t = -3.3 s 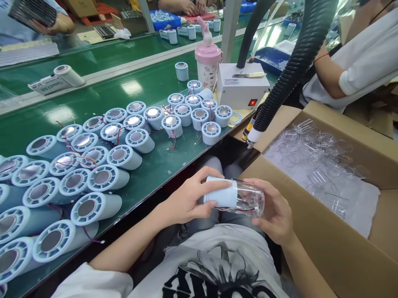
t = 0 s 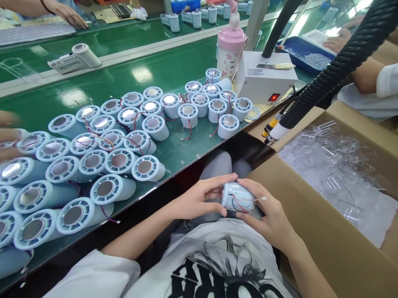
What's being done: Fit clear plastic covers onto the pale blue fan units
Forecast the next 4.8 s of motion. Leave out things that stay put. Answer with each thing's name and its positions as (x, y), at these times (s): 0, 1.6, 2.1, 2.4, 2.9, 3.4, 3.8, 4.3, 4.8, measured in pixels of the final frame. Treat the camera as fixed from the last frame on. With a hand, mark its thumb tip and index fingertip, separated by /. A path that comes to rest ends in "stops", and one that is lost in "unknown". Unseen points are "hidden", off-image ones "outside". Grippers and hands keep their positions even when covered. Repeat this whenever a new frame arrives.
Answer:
pale blue fan unit: (237, 197) hidden (156, 66) stops
clear plastic cover: (239, 198) hidden (158, 70) stops
pale blue fan unit: (148, 169) (148, 169) (148, 169) (148, 176) (190, 205) (210, 187) (213, 183) (216, 187) (261, 154)
clear plastic cover: hidden hidden hidden hidden (214, 179) (220, 186) (219, 183) (223, 187) (265, 157)

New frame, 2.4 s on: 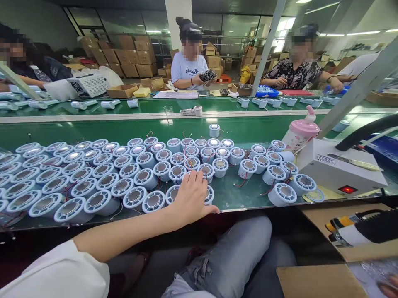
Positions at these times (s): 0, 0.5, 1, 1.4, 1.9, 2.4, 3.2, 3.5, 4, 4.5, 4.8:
pale blue fan unit: (206, 195) (235, 243) (257, 238) (262, 236) (266, 242) (335, 244) (327, 248) (324, 267) (322, 270) (315, 272) (316, 272)
clear plastic cover: hidden (266, 233) (272, 240) (271, 236) (277, 242) (349, 252) (344, 255) (349, 273) (342, 276) (329, 279) (330, 280)
left hand: (220, 211)/(203, 193) (241, 233)/(245, 236) (262, 271)/(268, 233) (263, 258)/(267, 225) (257, 270)/(273, 224) (336, 247)/(337, 235) (313, 259)/(321, 234) (298, 292)/(327, 258) outside/(323, 260) outside/(315, 257) (281, 292)/(308, 252)

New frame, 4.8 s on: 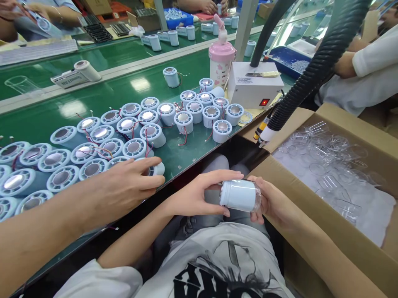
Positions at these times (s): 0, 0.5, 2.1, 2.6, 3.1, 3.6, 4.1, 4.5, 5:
pale blue fan unit: (238, 195) (238, 194) hidden (153, 82) stops
clear plastic cover: (245, 196) (244, 196) hidden (154, 85) stops
pale blue fan unit: (155, 170) (155, 170) (155, 170) (131, 179) (175, 188) (207, 192) (219, 189) (220, 192) (223, 194)
clear plastic cover: hidden hidden hidden hidden hidden (229, 186) (226, 189) (225, 193) (229, 195)
left hand: (227, 220)/(239, 176) (238, 217)/(244, 179) unknown
right hand: (253, 176)/(247, 197) (248, 174)/(247, 215) unknown

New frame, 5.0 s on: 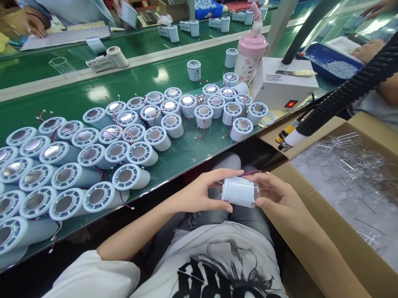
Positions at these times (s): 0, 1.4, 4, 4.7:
pale blue fan unit: (238, 191) (238, 194) (188, 68) (188, 68)
clear plastic cover: (244, 193) (246, 197) (188, 72) (188, 72)
pale blue fan unit: hidden hidden (180, 170) (218, 189)
clear plastic cover: hidden hidden (272, 188) (240, 180)
left hand: (233, 217)/(245, 173) (234, 217)/(244, 178) (180, 159)/(184, 162) (231, 205)/(228, 181)
right hand: (253, 200)/(248, 182) (247, 176)/(243, 208) (274, 195)/(266, 175) (236, 190)/(240, 194)

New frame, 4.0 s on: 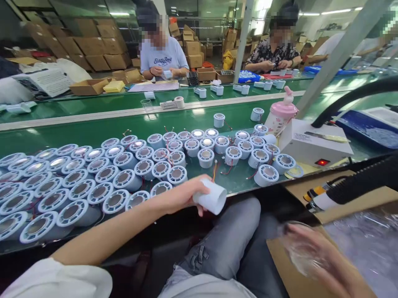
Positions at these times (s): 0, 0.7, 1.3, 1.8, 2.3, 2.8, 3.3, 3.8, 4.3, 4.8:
pale blue fan unit: (210, 196) (239, 228) (242, 223) (243, 225) (251, 228) (255, 235) (257, 238) stops
clear plastic cover: (302, 248) (264, 226) (257, 229) (253, 229) (257, 232) (262, 239) (264, 241) (264, 242) stops
left hand: (214, 187)/(214, 190) (251, 251)/(251, 223) (251, 252)/(253, 214) (247, 255)/(254, 218) (253, 246)/(258, 212) (251, 263)/(266, 216) (249, 266)/(267, 218) (248, 266)/(267, 219) (250, 265)/(268, 224) (252, 266)/(264, 218)
right hand: (305, 260)/(294, 230) (258, 236)/(262, 243) (258, 239)/(268, 245) (266, 231)/(264, 242) (263, 248)/(260, 226) (266, 260)/(265, 227) (273, 250)/(267, 228) (276, 232)/(266, 241) (272, 223)/(267, 270) (268, 261)/(268, 230)

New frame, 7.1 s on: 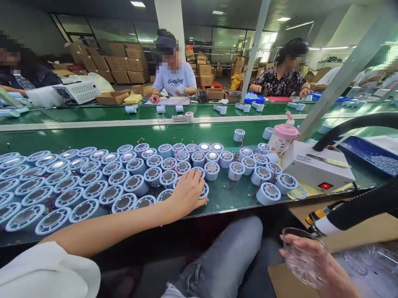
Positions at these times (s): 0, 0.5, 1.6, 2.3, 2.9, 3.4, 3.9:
pale blue fan unit: (201, 191) (226, 226) (260, 240) (261, 250) (262, 254) stops
clear plastic cover: (305, 257) (256, 240) (265, 243) (268, 255) (270, 260) (270, 261) (269, 263)
left hand: (206, 199)/(200, 186) (232, 219)/(231, 218) (260, 262)/(266, 226) (259, 272)/(269, 232) (254, 283)/(273, 236) (254, 283)/(273, 238) (252, 285)/(272, 242)
right hand: (313, 265)/(288, 244) (252, 249)/(247, 222) (270, 260)/(268, 244) (273, 279)/(275, 252) (280, 267)/(275, 249) (282, 245)/(269, 254) (274, 243)/(262, 278)

